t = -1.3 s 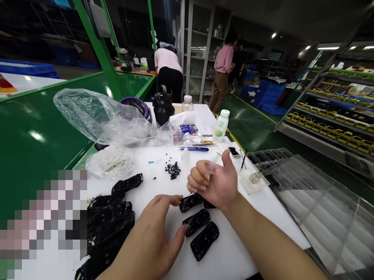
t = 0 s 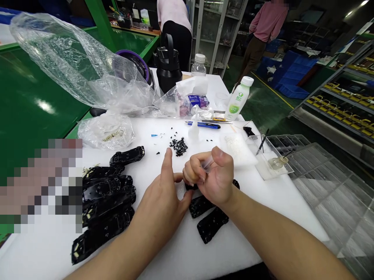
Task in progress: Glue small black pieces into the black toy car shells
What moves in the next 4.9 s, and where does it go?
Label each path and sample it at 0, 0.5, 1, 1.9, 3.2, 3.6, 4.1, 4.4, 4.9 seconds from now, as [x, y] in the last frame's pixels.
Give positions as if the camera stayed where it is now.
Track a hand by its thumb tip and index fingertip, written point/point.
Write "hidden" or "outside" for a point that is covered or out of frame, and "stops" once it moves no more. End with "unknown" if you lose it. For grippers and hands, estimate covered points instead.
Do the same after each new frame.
clear plastic glue syringe: [206, 163] [207, 165] [203, 159] [209, 166] [235, 154] [252, 175] [217, 186] stops
black toy car shell: [191, 185] [191, 185] [193, 183] [190, 184] [198, 182] stops
left hand: [186, 188]/[170, 148] [186, 189]/[170, 148] [188, 187]/[171, 148] [185, 191]/[182, 155] [184, 190]/[183, 158] [189, 214]/[189, 201] [191, 217]/[192, 211] stops
right hand: [213, 147]/[208, 179] [213, 147]/[207, 180] [210, 151]/[205, 172] [236, 136]/[214, 177] [235, 142]/[224, 164] [301, 166]/[248, 192] [242, 164]/[218, 208] [239, 161]/[217, 207] [234, 164]/[217, 209]

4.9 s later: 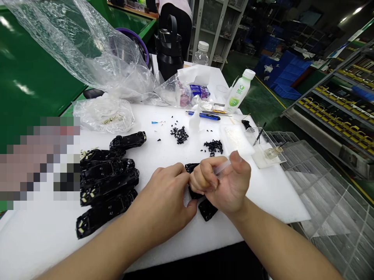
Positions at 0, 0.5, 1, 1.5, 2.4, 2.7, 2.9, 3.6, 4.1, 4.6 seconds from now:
clear plastic glue syringe: [221, 166] [287, 140] [243, 173] [227, 176] [255, 139] [267, 183] [256, 189] [247, 195] [246, 198] [257, 137]
left hand: [192, 197]/[194, 192] [193, 194]/[193, 185] [192, 195]/[191, 188] [189, 195]/[190, 193] [199, 201]/[197, 189] [208, 217]/[197, 211] [205, 216]/[196, 213] [202, 215]/[195, 213] [202, 215]/[196, 214] [202, 209]/[196, 200]
right hand: [241, 143]/[221, 186] [286, 127]/[256, 150] [286, 157]/[238, 196] [249, 157]/[223, 196] [265, 126]/[261, 143] [317, 172]/[268, 206] [292, 173]/[251, 209] [276, 181]/[244, 215] [267, 185]/[239, 221] [300, 131]/[259, 146]

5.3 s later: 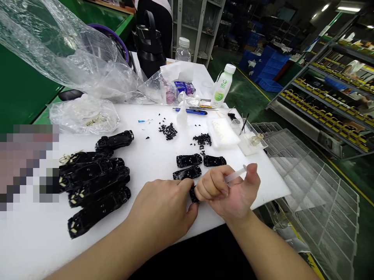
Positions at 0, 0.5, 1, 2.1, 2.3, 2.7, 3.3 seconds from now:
clear plastic glue syringe: [233, 177] [232, 181] [199, 198] [241, 135] [239, 135] [234, 137] [232, 138]
left hand: [192, 200]/[186, 200] [190, 199]/[185, 201] [184, 198]/[183, 200] [226, 210]/[220, 176] [225, 216]/[219, 179] [227, 213]/[220, 178] [228, 212]/[220, 178]
right hand: [257, 159]/[231, 193] [253, 166]/[230, 199] [223, 194]/[207, 213] [266, 119]/[236, 149] [260, 118]/[234, 149] [248, 121]/[231, 151] [243, 125]/[229, 154]

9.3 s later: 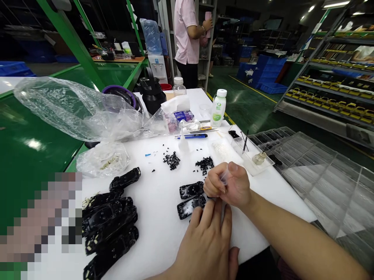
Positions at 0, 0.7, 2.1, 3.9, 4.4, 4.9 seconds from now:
clear plastic glue syringe: [224, 176] [244, 143] [229, 143] stops
black toy car shell: [192, 190] [192, 190] [192, 190] hidden [199, 165] [203, 158]
left hand: [240, 250]/[231, 208] [239, 250]/[231, 207] [197, 171]/[193, 173] [198, 187]/[197, 181] [164, 167]/[159, 167] [169, 166]/[163, 168]
right hand: [229, 160]/[226, 191] [243, 143]/[236, 145] [213, 174]/[213, 179] unknown

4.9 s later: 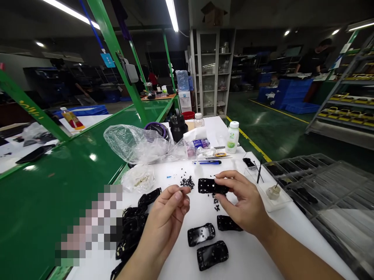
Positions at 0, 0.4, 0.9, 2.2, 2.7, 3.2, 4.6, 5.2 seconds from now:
tiny pale plastic piece: hidden hidden hidden hidden [139, 174] [198, 192] [188, 191] [192, 194]
left hand: [183, 191]/[180, 191] [185, 190]/[182, 189] [189, 192]/[189, 193] [144, 181]/[143, 178] [141, 174]/[139, 178] [200, 195]/[190, 198] [194, 196]/[184, 193] [192, 198]/[191, 199]

